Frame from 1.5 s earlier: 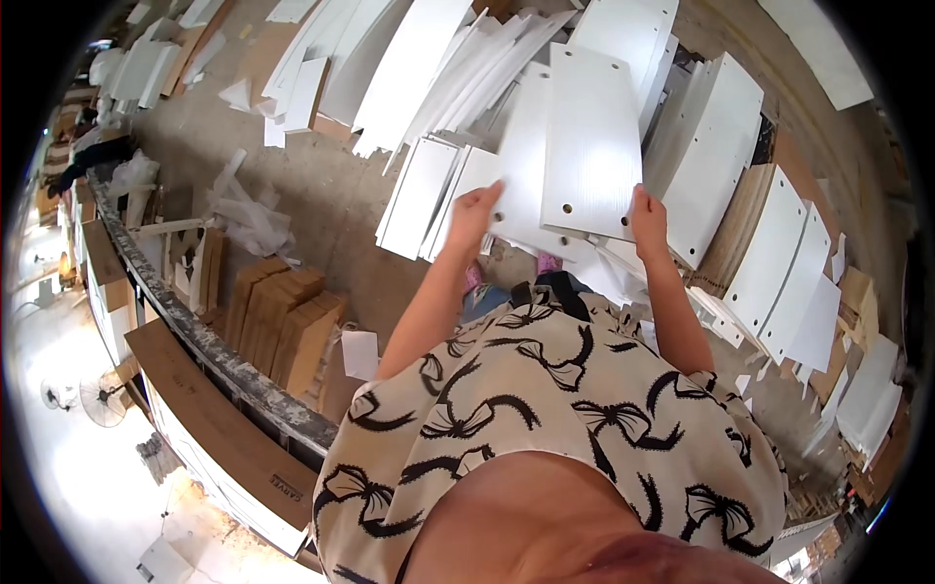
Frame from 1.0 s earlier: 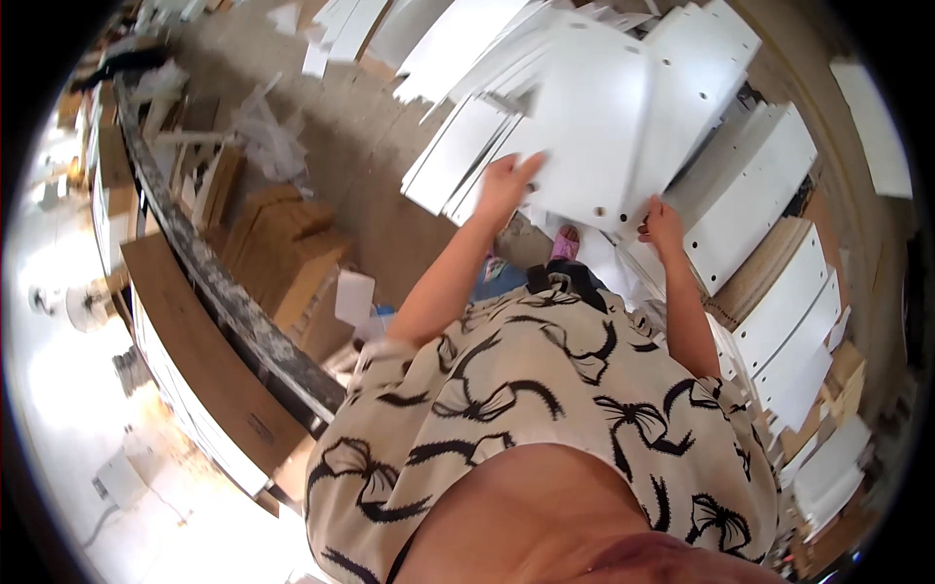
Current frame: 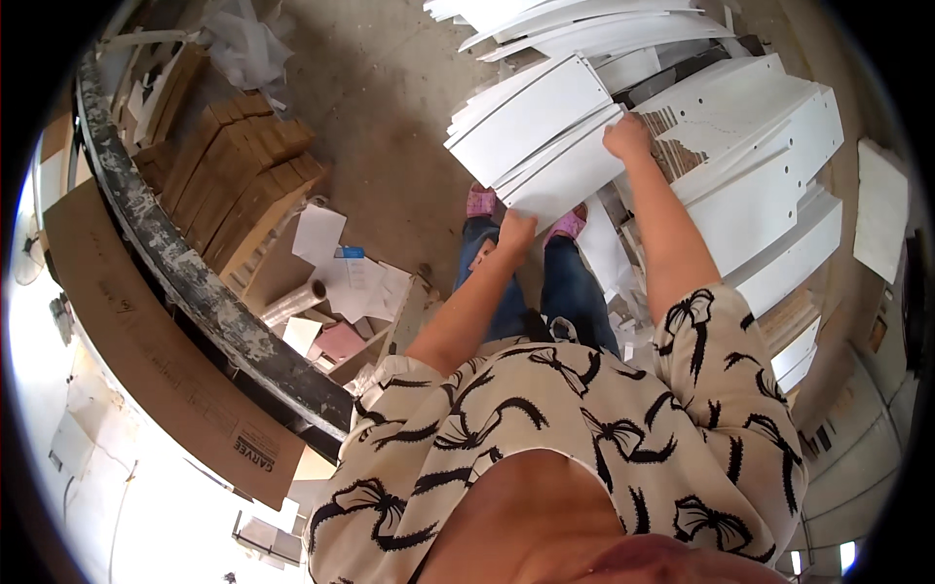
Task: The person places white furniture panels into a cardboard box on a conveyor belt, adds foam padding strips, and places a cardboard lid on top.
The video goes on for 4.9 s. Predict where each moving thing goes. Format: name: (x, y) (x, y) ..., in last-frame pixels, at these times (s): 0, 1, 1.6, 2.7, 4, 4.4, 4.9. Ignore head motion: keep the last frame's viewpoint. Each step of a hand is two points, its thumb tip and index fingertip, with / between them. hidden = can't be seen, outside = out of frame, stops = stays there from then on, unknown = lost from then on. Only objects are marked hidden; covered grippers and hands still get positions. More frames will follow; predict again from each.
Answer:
white panels with large corner holes: (738, 204) (738, 204) (743, 199) (696, 206) (283, 130) (197, 44) hidden
narrow white grooved panels: (562, 171) (611, 151) (718, 217) (653, 219) (270, 174) (188, 83) hidden
long white panel with small holes: (796, 143) (796, 143) (804, 146) (780, 190) outside outside hidden
left hand: (532, 217)/(525, 212) (521, 214)/(514, 194) (661, 253)/(631, 226) (620, 218)/(600, 202) (179, 252)/(189, 241) (112, 165)/(129, 174) unknown
right hand: (608, 128)/(630, 118) (676, 123)/(699, 102) (799, 165)/(805, 160) (809, 193)/(806, 186) outside unknown

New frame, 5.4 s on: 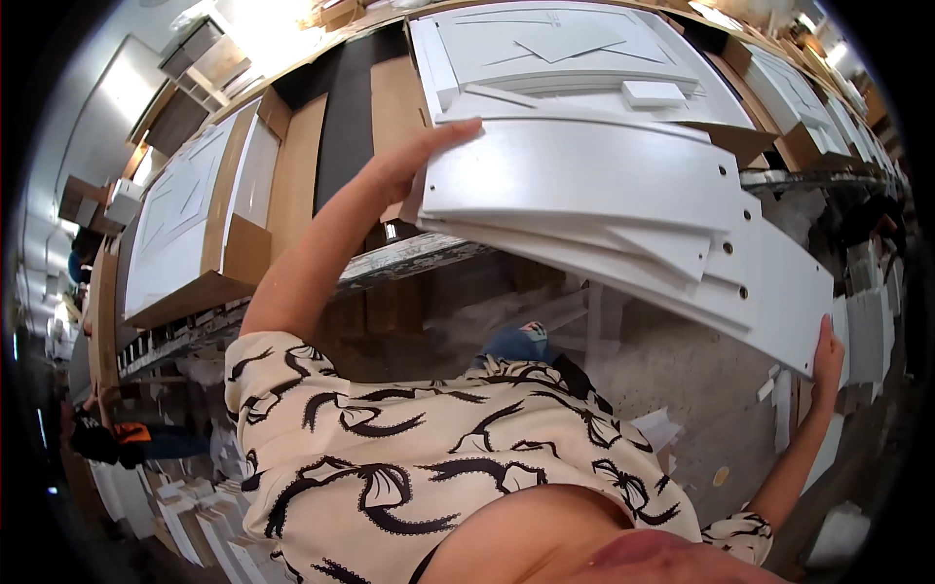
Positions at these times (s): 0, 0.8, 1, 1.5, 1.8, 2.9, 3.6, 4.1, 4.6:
white panels with large corner holes: (614, 204) (566, 89) (564, 93) (553, 104) (543, 108) (539, 111) (518, 145) stops
narrow white grooved panels: (570, 175) (552, 60) (557, 57) (543, 70) (530, 69) (489, 116) (549, 80) (499, 54) (499, 54)
long white panel with small holes: (774, 292) (678, 95) (665, 95) (668, 107) (657, 111) (633, 138) (626, 139) (608, 154) (611, 155)
left hand: (482, 124)/(477, 148) (454, 99)/(450, 112) (449, 108)/(445, 122) (440, 119)/(418, 128) (437, 118)/(431, 133) (405, 132)/(404, 106) (540, 109)/(522, 90) (638, 110)/(610, 114) (648, 94)/(632, 113)
right hand: (826, 314)/(812, 335) (717, 95)/(733, 119) (707, 105)/(721, 127) (706, 108)/(714, 131) (700, 114)/(712, 137) (680, 123)/(688, 143) (678, 117)/(672, 139) (670, 128)/(664, 146) (617, 141)/(606, 123)

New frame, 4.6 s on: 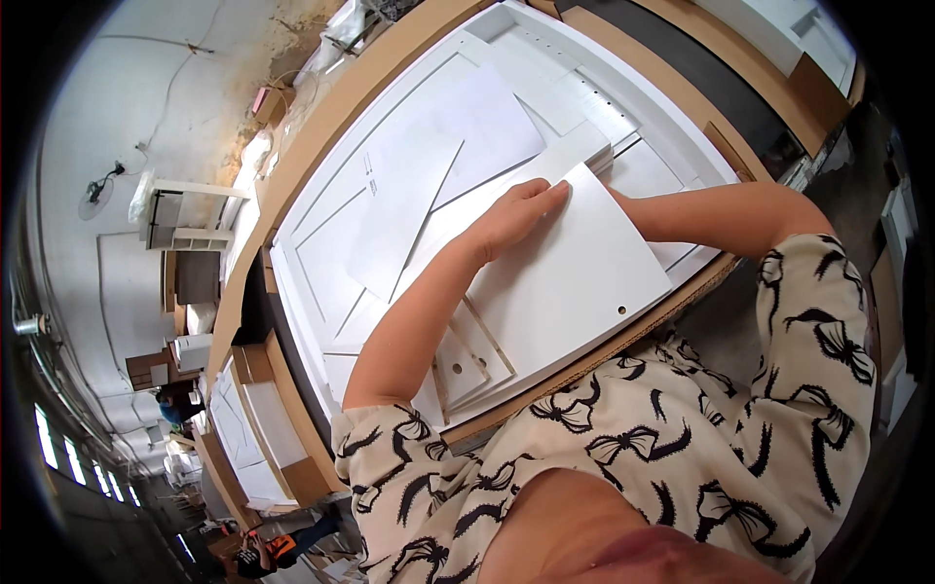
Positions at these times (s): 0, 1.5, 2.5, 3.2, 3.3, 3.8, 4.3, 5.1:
white panels with large corner holes: (460, 362) (460, 362) (460, 362) (460, 362) (460, 362) (397, 388) (387, 386) (377, 387)
narrow white grooved panels: (339, 372) (397, 366) (397, 361) (397, 379) (407, 373) (525, 308) (512, 321) (509, 321)
long white panel with small holes: (562, 277) (563, 257) (544, 278) (550, 300) stops
left hand: (567, 185)/(562, 211) (349, 383)/(327, 383) (360, 381)/(339, 394) (370, 386)/(369, 379) (365, 395)/(365, 383) (420, 371)/(400, 363) (455, 344)/(435, 320) (479, 373)/(453, 313)
right hand: (566, 237)/(543, 214) (645, 212)/(619, 178) (559, 223)/(545, 193) (480, 333)/(407, 323) (482, 332)/(409, 323) (629, 252)/(560, 254) (578, 299)/(519, 280) (582, 254)/(562, 212)

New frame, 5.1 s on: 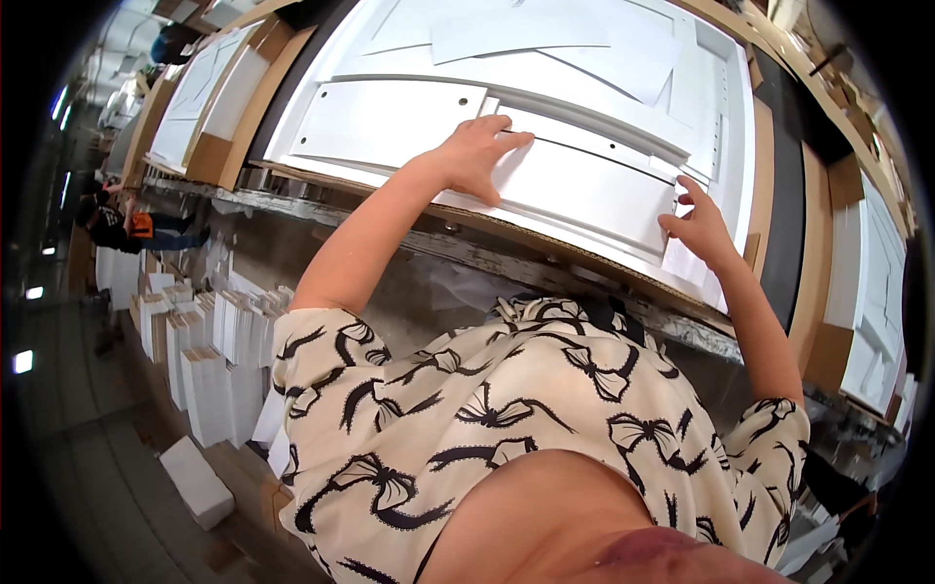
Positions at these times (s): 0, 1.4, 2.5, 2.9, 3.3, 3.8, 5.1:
narrow white grooved panels: (581, 187) (457, 112) stops
long narrow cardboard box: hidden hidden (580, 221) (580, 221) (586, 229) (600, 224) (327, 287)
long narrow cardboard box: hidden hidden (572, 208) (572, 208) (573, 220) (543, 252) (288, 387)
left hand: (489, 198)/(530, 134) (518, 206)/(509, 191) (472, 352)/(472, 352) (529, 270)/(521, 276) (534, 265)/(527, 271) (503, 289)/(487, 285) (317, 434)/(305, 415)
right hand: (665, 219)/(679, 182) (679, 174)/(674, 153) (549, 271)/(557, 278) (575, 236)/(591, 241) (572, 223)/(590, 224) (584, 221)/(604, 219) (401, 371)/(389, 294)

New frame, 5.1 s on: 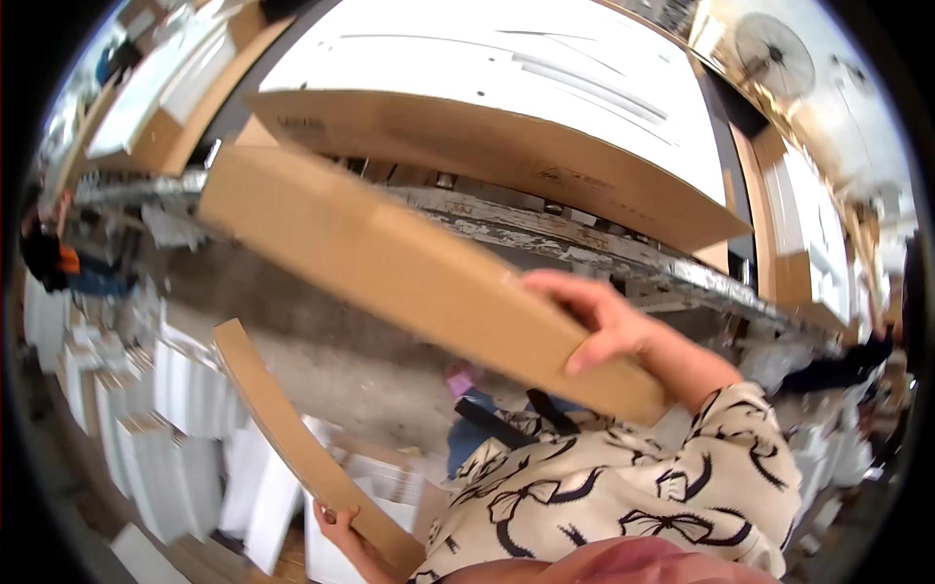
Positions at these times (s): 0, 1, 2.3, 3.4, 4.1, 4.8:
long narrow cardboard box: (431, 285) (684, 119) (645, 78) stops
long narrow cardboard box: (307, 453) (436, 111) (737, 100) (859, 363) (846, 273) (830, 270)
left hand: (350, 509)/(323, 488) (464, 238)/(406, 179) (728, 267)/(682, 139) (835, 321)/(838, 308) (812, 317)/(812, 292) (810, 315)/(808, 293)
right hand: (577, 368)/(529, 285) (683, 86)/(685, 90) (769, 223)/(745, 134) (873, 375)/(869, 362) (854, 264)/(849, 265) (837, 255)/(839, 247)

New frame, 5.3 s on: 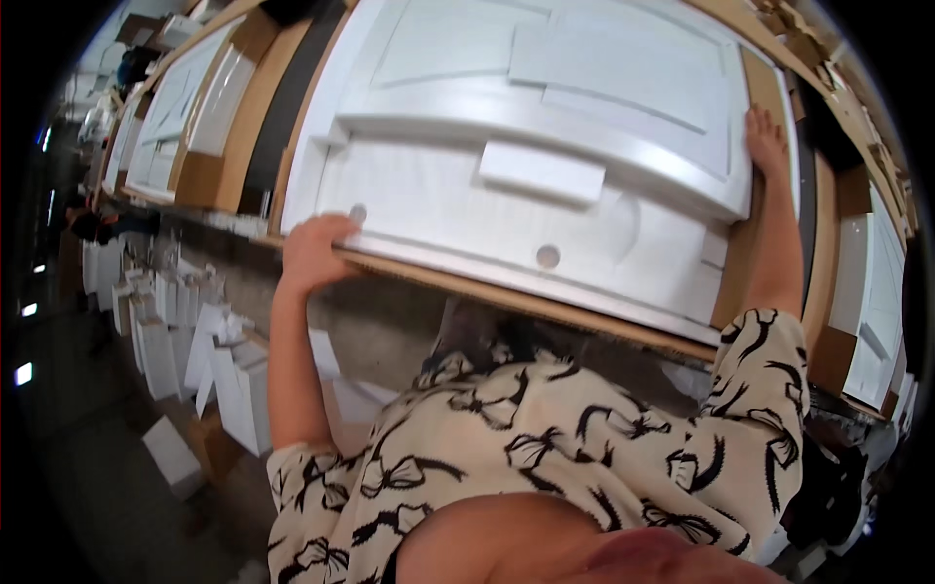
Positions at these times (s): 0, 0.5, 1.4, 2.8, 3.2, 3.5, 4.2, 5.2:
small white foam block: (541, 172) (541, 172) (697, 229) hidden hidden hidden hidden hidden
left hand: (360, 273)/(349, 236) (367, 260)/(357, 221) (318, 380)/(316, 378) (301, 391)/(306, 394) (256, 365)/(261, 368) (244, 351)/(250, 356) (178, 294)/(181, 295) (146, 266)/(149, 268)
right hand: (741, 111)/(751, 101) (621, 135)/(618, 110) (694, 237)/(711, 230) (233, 289)/(226, 283) (197, 281)/(193, 280) (191, 282)/(189, 281) (201, 215)/(206, 212) (169, 182)/(168, 177)

